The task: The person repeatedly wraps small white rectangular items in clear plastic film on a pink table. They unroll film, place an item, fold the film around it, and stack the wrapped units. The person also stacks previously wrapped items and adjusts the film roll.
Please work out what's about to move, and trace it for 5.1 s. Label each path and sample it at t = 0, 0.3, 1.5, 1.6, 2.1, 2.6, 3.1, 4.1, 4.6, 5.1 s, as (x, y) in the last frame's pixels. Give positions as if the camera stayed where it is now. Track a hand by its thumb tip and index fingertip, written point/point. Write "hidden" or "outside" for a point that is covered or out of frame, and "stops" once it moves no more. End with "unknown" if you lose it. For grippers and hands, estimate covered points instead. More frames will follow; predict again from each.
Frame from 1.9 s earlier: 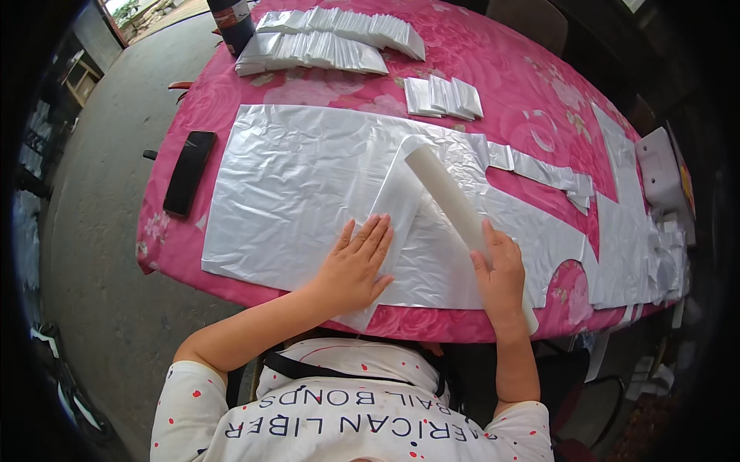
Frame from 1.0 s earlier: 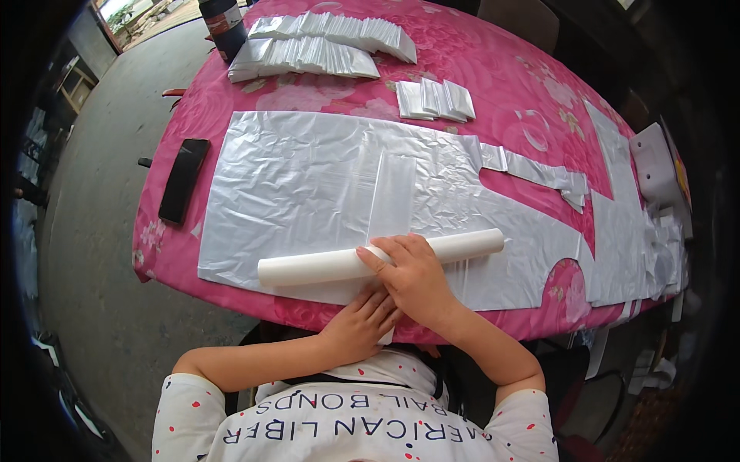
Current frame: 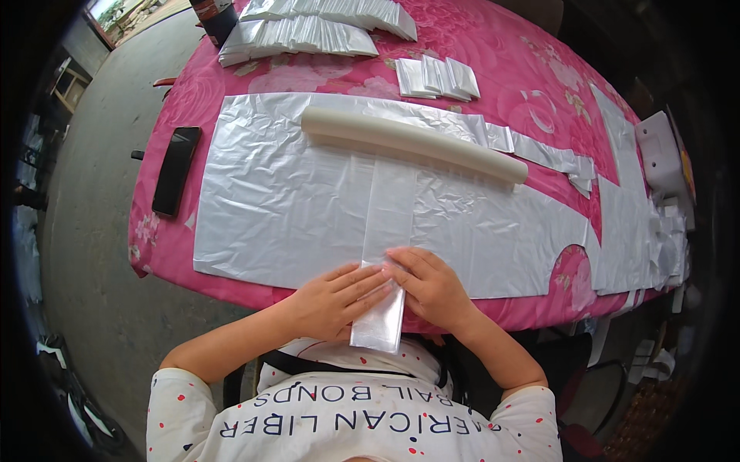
clear plastic bag: (387, 248) (389, 261) (395, 218) (396, 229) (390, 220) (393, 212) (397, 215) (302, 294) (331, 293) (462, 81)
left hand: (359, 317)/(388, 288) (375, 294)/(380, 238) (370, 248)/(387, 224) (371, 263)/(391, 241) (372, 239)/(362, 196) (398, 243)/(400, 194) (414, 267)/(388, 198) (296, 312)/(313, 319) (314, 319)/(315, 296) (323, 309)/(325, 284)
right hand: (406, 285)/(389, 266) (404, 265)/(401, 256) (417, 230)/(401, 211) (416, 241)/(401, 227) (409, 232)/(411, 236) (406, 224)/(410, 236) (401, 238)/(409, 242) (290, 289)/(290, 247) (355, 281)/(357, 275) (471, 88)/(479, 89)

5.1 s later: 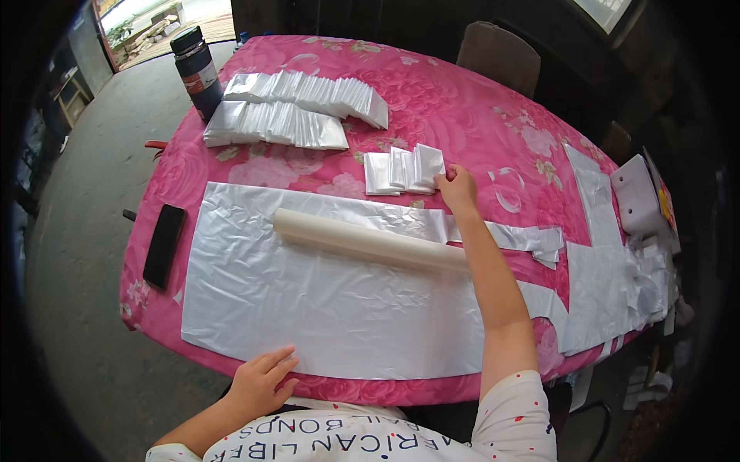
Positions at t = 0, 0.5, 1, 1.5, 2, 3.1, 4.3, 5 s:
white plastic pipe roller: (377, 241) (389, 262) (404, 317) (410, 320) (411, 321) (423, 325) stops
clear plastic bag: hidden (362, 287) (362, 287) (378, 287) (366, 301) (341, 278) (360, 278) (327, 264)
left hand: (294, 382)/(296, 363) (343, 368)/(358, 343) (415, 388)/(417, 346) (416, 393)/(420, 350) (391, 350)/(392, 344) (384, 329)/(404, 299) (402, 344)/(407, 298) (408, 332)/(410, 294)
right hand: (438, 171)/(446, 170) (441, 311)/(454, 285) (513, 313)/(519, 293) (556, 314)/(560, 314) (378, 406)/(382, 386) (404, 410)/(415, 405) (584, 210)/(577, 195) (223, 320)/(217, 279)

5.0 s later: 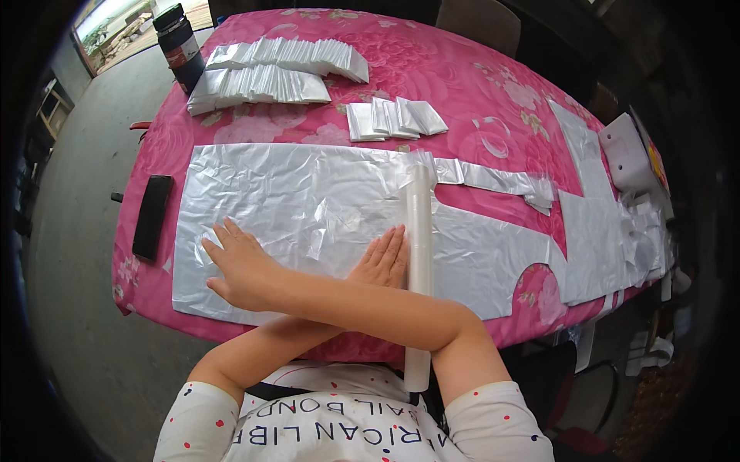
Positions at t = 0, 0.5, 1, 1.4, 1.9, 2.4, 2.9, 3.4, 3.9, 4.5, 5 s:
white plastic pipe roller: (421, 273) (417, 275) (330, 273) (231, 264) (192, 257) (257, 256) (292, 253) (286, 318) (282, 332) (318, 343) (343, 265)
clear plastic bag: (318, 225) (321, 236) (305, 233) (238, 234) (212, 223) (293, 216) (306, 223) (299, 290) (312, 280) (360, 250) (343, 233)
left hand: (405, 282)/(403, 241) (371, 156)/(394, 178) (227, 190)/(256, 196) (154, 306)/(174, 296) (219, 359)/(207, 326) (200, 374)/(250, 366) (280, 336)/(283, 311) (257, 372)/(287, 369) (255, 377)/(284, 373) (271, 367)/(274, 338) (330, 367)/(345, 318)
right hand: (213, 281)/(206, 240) (435, 293)/(438, 258) (267, 349)/(251, 324) (245, 270)/(230, 246) (172, 249)/(195, 193) (234, 233)/(247, 205) (260, 258)/(277, 238) (363, 186)/(358, 185) (361, 202)/(362, 209) (405, 166)/(404, 170) (371, 160)/(370, 159)

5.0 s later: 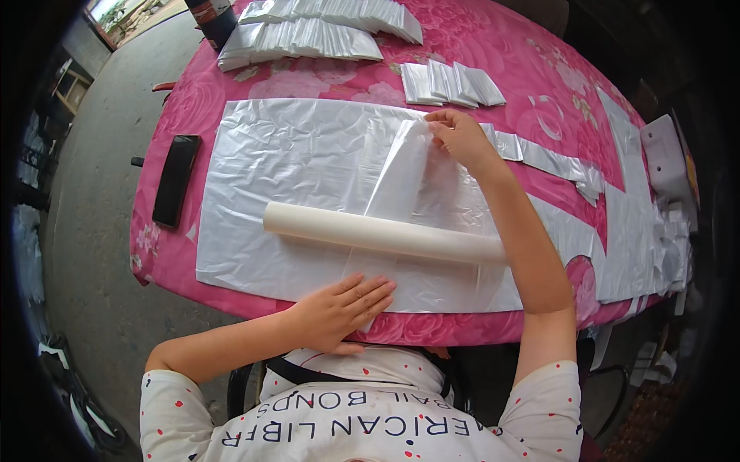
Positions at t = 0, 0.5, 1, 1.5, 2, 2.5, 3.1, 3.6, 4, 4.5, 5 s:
white plastic pipe roller: (391, 237) (463, 204) (406, 263) (413, 152) (412, 165) stops
clear plastic bag: (391, 202) (382, 236) (380, 231) (379, 240) (381, 250) (384, 279) (383, 208) (384, 216) (387, 216) (387, 258) (388, 219)
left hand: (367, 348)/(388, 296) (377, 354)/(401, 312) (365, 336)/(397, 316) (356, 340)/(383, 323) (359, 328)/(379, 287) (365, 302)/(380, 251) (362, 243)/(353, 199) (388, 286)/(381, 230) (373, 264)/(381, 218) (358, 289)/(385, 266) (368, 229)/(355, 191)
right hand: (428, 125)/(425, 124) (468, 225)/(471, 190) (421, 278)/(406, 247) (419, 190)/(401, 159) (399, 289)/(381, 267) (403, 276)/(391, 263) (395, 236)/(400, 247) (395, 252)/(407, 228) (406, 244)/(392, 211) (405, 275)/(395, 263) (403, 227)/(406, 242)

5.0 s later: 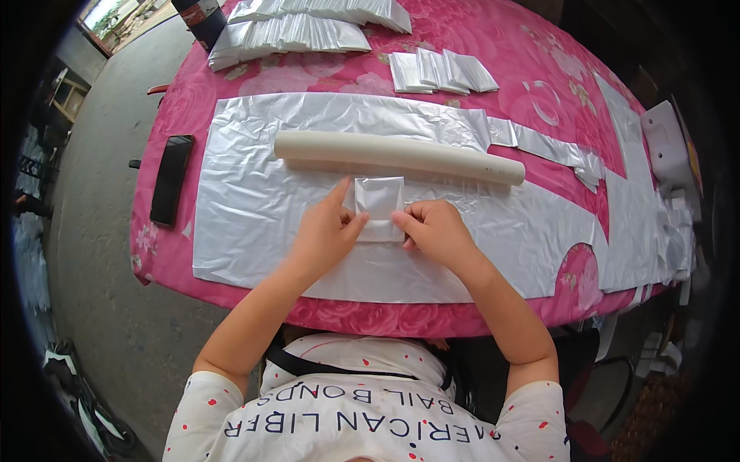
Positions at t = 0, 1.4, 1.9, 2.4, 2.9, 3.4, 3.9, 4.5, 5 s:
white plastic pipe roller: (402, 155) (402, 155) (402, 155) (402, 155) (402, 155) (401, 215) (469, 242) stops
clear plastic bag: (379, 209) (376, 209) (279, 327) (424, 153) (480, 77) (487, 76) stops
clear plastic bag: hidden hidden hidden hidden hidden (413, 200) (413, 200) (430, 205) (408, 210)
left hand: (361, 220)/(347, 183) (376, 280)/(359, 221) (297, 332)/(304, 328) (319, 329)/(319, 306) (323, 319)/(326, 296) (400, 292)/(402, 235) (465, 310)/(475, 261) unknown
right hand: (396, 217)/(400, 232) (380, 229)/(384, 202) (279, 341)/(266, 302) (440, 156)/(442, 151) (483, 90)/(491, 83) (456, 282)/(457, 252) (579, 244)/(587, 229) (598, 252)/(602, 250) (433, 320)/(435, 295)

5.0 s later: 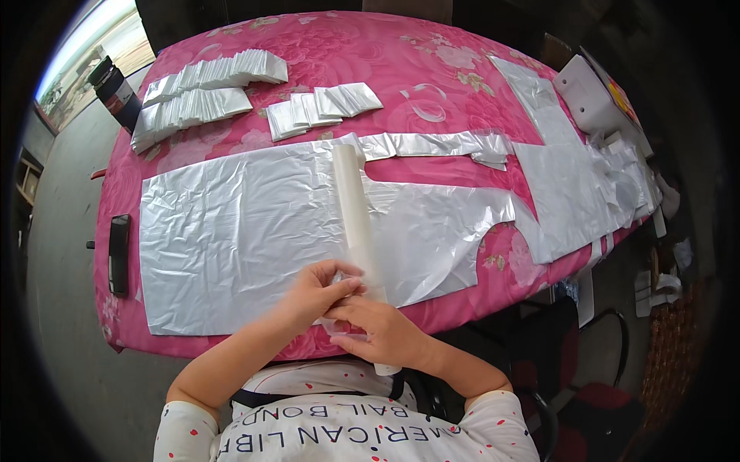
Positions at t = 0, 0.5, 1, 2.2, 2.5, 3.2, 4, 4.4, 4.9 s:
white plastic pipe roller: (364, 254) (359, 260) (365, 261) (361, 260) (361, 260) (361, 260) (300, 270) (202, 281) (167, 284)
clear plastic bag: (324, 243) (290, 243) (282, 239) (294, 230) (293, 232) (279, 231) (287, 237) (226, 249) (197, 242)
left hand: (351, 278)/(356, 271) (186, 266)/(187, 263) (322, 265)/(326, 227) (343, 258)/(337, 220) (345, 259)/(340, 220) (336, 242)/(328, 206) (224, 195)/(248, 195) (145, 330)/(158, 317) (208, 372)/(175, 341)
right hand: (340, 335)/(334, 312) (363, 355)/(387, 342) (369, 353)/(388, 343) (489, 116)/(479, 105) (450, 62)/(429, 47) (219, 300)/(199, 254) (277, 333)/(256, 290) (216, 305)/(195, 273) (152, 284)/(142, 240)

